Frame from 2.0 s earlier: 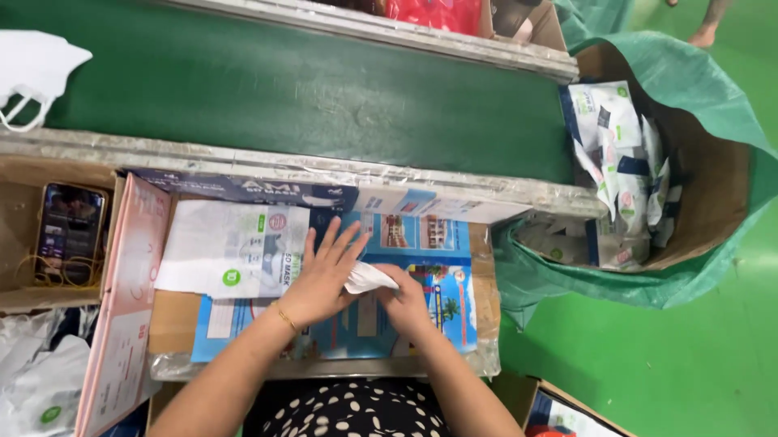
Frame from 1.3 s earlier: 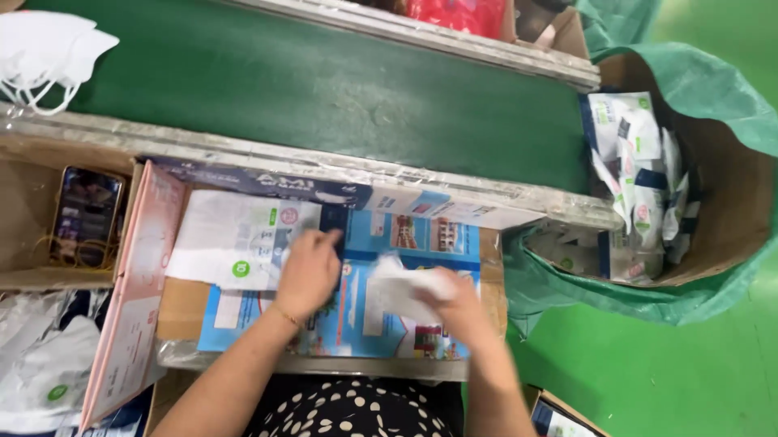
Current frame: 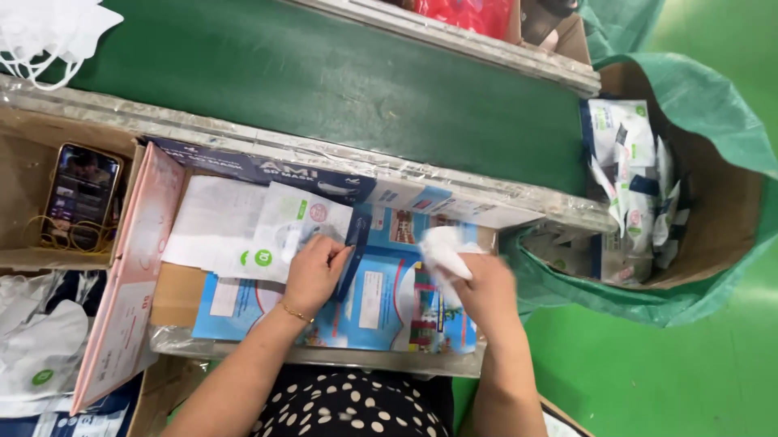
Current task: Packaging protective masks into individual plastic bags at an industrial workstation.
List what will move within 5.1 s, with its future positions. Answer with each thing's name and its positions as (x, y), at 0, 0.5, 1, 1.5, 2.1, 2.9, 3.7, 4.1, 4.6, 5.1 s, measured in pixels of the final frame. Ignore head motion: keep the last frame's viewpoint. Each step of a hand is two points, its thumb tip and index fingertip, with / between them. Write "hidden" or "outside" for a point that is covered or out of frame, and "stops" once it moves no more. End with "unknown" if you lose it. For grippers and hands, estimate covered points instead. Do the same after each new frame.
stack of white masks: (445, 257) (401, 276) (417, 268) (441, 254) (381, 265) hidden hidden hidden hidden hidden
stack of white masks: (55, 27) (55, 27) (55, 27) (55, 27) (55, 27) (55, 27) (55, 27) (55, 27) (55, 27) (191, 11)
white and navy mask bag: (304, 239) (294, 236) (283, 241) (287, 240) (326, 237) (348, 298) (341, 306) (347, 309) (534, 198) (646, 191)
left hand: (346, 250)/(336, 254) (337, 245)/(330, 248) (370, 282)/(369, 270) (330, 257)/(323, 249) (364, 277)/(353, 272) (361, 265)/(357, 258) (358, 290)/(352, 283) (366, 292)/(355, 285) (284, 147)/(278, 110) (197, 54)/(193, 29)
right hand: (441, 279)/(444, 271) (417, 284)/(411, 277) (432, 274)/(434, 270) (431, 276)/(440, 270) (388, 262)/(392, 252) (377, 298)/(373, 287) (366, 302)/(368, 269) (373, 289)/(370, 281) (534, 241)/(524, 227) (474, 263)/(467, 253)

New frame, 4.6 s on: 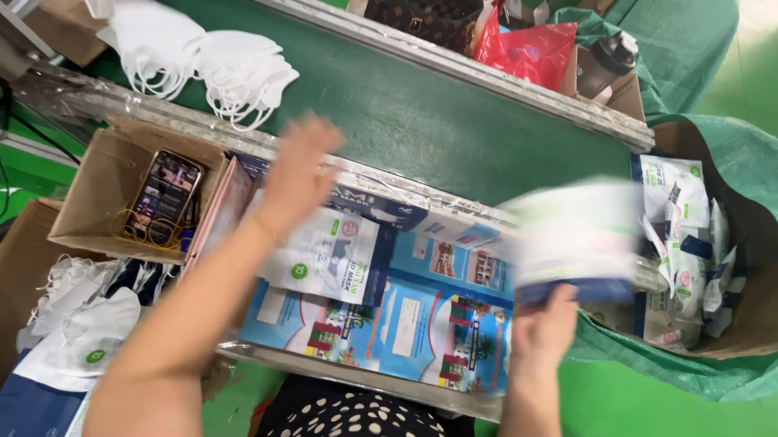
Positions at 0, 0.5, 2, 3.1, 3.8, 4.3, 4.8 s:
stack of white masks: (243, 73) (275, 46) (428, 325) (417, 350) (417, 288) hidden hidden
white and navy mask bag: (574, 240) (695, 249) stops
white and navy mask bag: (322, 252) (322, 252) (322, 252) (301, 255) (354, 277) (378, 320) (382, 349)
left hand: (338, 169)/(338, 136) (271, 81)/(271, 59) (412, 322)/(430, 298) (370, 264)/(357, 265) (392, 293)/(384, 294) (387, 275)/(380, 277) (402, 322)/(401, 310)
right hand: (571, 284)/(561, 268) (505, 299)/(499, 288) (424, 313)/(421, 301) (429, 358)/(427, 342) (408, 303)/(406, 293) (401, 338)/(398, 313) (409, 325)/(407, 320)

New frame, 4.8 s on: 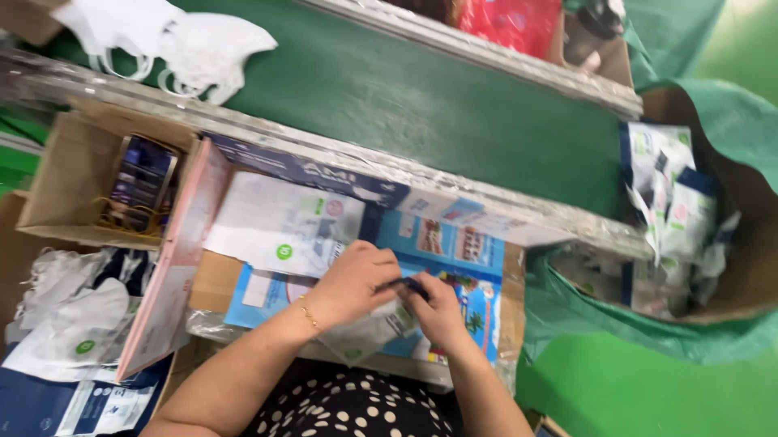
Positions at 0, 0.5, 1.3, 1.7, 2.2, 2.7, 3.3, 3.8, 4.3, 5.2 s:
stack of white masks: (216, 51) (197, 40) (409, 267) (408, 276) (451, 312) (482, 288) (398, 278) (425, 273) (398, 305) hidden
white and navy mask bag: (374, 318) (671, 192) (683, 217) stops
white and navy mask bag: (294, 225) (294, 225) (294, 225) (294, 225) (291, 230) (288, 230) (354, 230) (362, 244) (371, 305) (374, 305)
left hand: (395, 292)/(394, 280) (264, 103)/(240, 29) (376, 300)/(385, 224) (379, 280)/(399, 244) (354, 251)/(358, 232) (343, 242)/(342, 235) (387, 281)/(383, 267) (396, 284)/(395, 237) (387, 276)/(385, 272) (381, 278)/(379, 271)
right hand: (403, 296)/(402, 291) (556, 273)/(546, 255) (414, 286)/(438, 253) (398, 298)/(409, 273) (439, 311)/(440, 300) (479, 278)/(480, 273) (404, 282)/(405, 267) (413, 272)/(417, 264) (405, 320)/(395, 312) (395, 305)/(402, 275)

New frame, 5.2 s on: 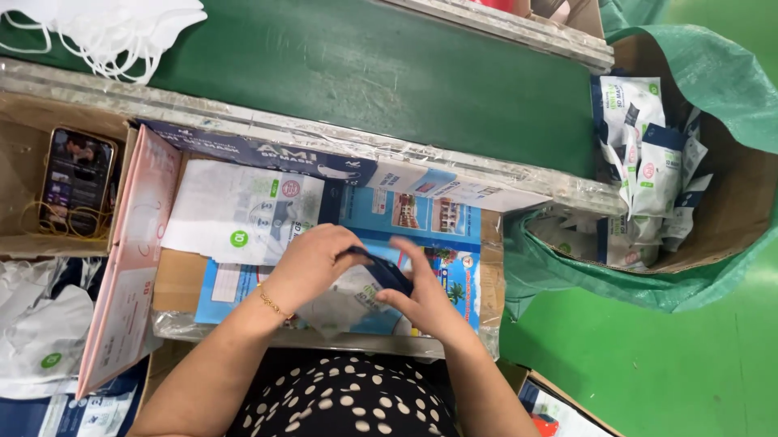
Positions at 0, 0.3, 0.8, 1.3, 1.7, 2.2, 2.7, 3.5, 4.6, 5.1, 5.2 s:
stack of white masks: (131, 27) (131, 27) outside (371, 200) (393, 240) (396, 247) (393, 268) (397, 271) (383, 334) (396, 253) (401, 251)
white and navy mask bag: (353, 291) (352, 295) (659, 177) stops
white and navy mask bag: (249, 215) (249, 215) (249, 215) (249, 215) (249, 215) (249, 215) (249, 215) (249, 215) (268, 216) (341, 222) (340, 224)
left hand: (362, 260)/(359, 253) (365, 266)/(357, 259) (166, 49)/outside (328, 213)/(342, 199) (362, 252)/(370, 240) (365, 261)/(359, 226) (369, 284)/(393, 234) (376, 278)/(400, 239) (337, 226)/(329, 225) (364, 258)/(355, 255) (370, 262)/(363, 260)
right hand: (379, 286)/(383, 255) (385, 276)/(382, 267) (492, 237)/(487, 227) (427, 244)/(423, 190) (417, 268)/(418, 226) (402, 275)/(413, 245) (376, 294)/(390, 252) (384, 286)/(395, 252) (394, 323)/(388, 301) (397, 247)/(401, 243) (386, 247)/(392, 240)

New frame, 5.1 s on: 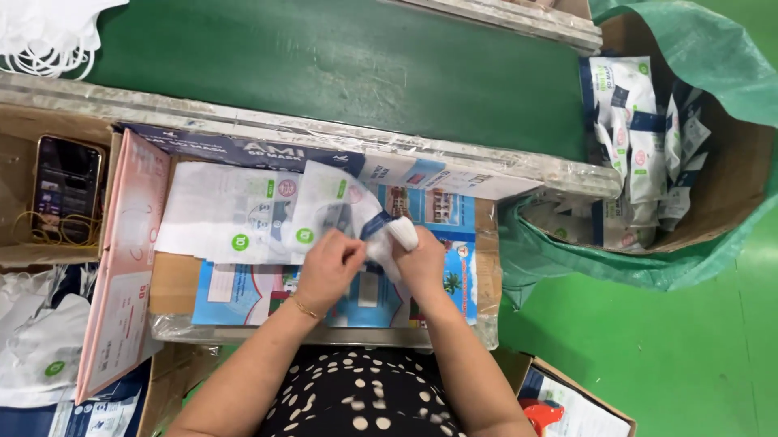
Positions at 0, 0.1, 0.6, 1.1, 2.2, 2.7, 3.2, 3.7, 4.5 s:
stack of white masks: (393, 243) (397, 241) (394, 258) (384, 257) hidden hidden hidden hidden hidden
stack of white masks: (55, 24) (55, 24) (55, 24) (55, 24) (55, 24) outside (394, 214) (399, 257) (536, 328)
white and navy mask bag: (334, 212) (333, 214) (336, 256) (340, 276) (468, 180) (661, 144) stops
white and navy mask bag: (231, 214) (231, 214) (231, 214) (231, 214) (231, 214) (231, 214) (231, 214) (231, 214) (249, 213)
left hand: (362, 250)/(352, 247) (367, 253)/(361, 251) (373, 227)/(367, 223) (368, 223)/(359, 224) (289, 165)/(278, 130) (168, 37)/(159, 28) (349, 245)/(344, 177) (377, 270)/(390, 221) (329, 235)/(320, 222)
right hand: (395, 238)/(399, 234) (383, 239)/(390, 232) (379, 272)/(376, 257) (381, 279)/(369, 259) (487, 216)/(478, 220) (474, 240)/(466, 233) (394, 244)/(404, 216) (378, 270)/(383, 242) (435, 280)/(436, 273)

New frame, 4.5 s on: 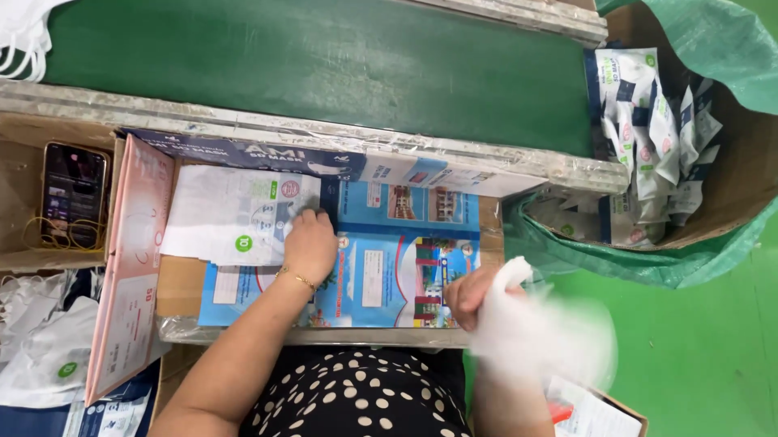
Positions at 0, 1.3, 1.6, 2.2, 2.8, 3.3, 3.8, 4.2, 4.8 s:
stack of white masks: (535, 325) (370, 265) (395, 252) hidden hidden hidden hidden hidden hidden
stack of white masks: (24, 27) (24, 27) (24, 27) (24, 27) (24, 27) (24, 27) (96, 11) (223, 38) (379, 249)
white and navy mask bag: (249, 216) (324, 220) (324, 238) (343, 291) (356, 293) (353, 297) (630, 129) (664, 135) (664, 135)
left hand: (331, 236)/(322, 223) (364, 264)/(358, 257) (371, 254)/(360, 258) (368, 240)/(363, 240) (380, 256)/(380, 251) (378, 265)/(374, 259) (171, 75)/outside (215, 79)/(218, 62) (363, 279)/(373, 211)
right hand: (436, 278)/(438, 272) (375, 267)/(375, 255) (388, 254)/(392, 247) (379, 287)/(370, 272) (391, 268)/(388, 253) (393, 270)/(388, 260) (499, 226)/(491, 216) (444, 238)/(435, 228) (383, 267)/(396, 229)

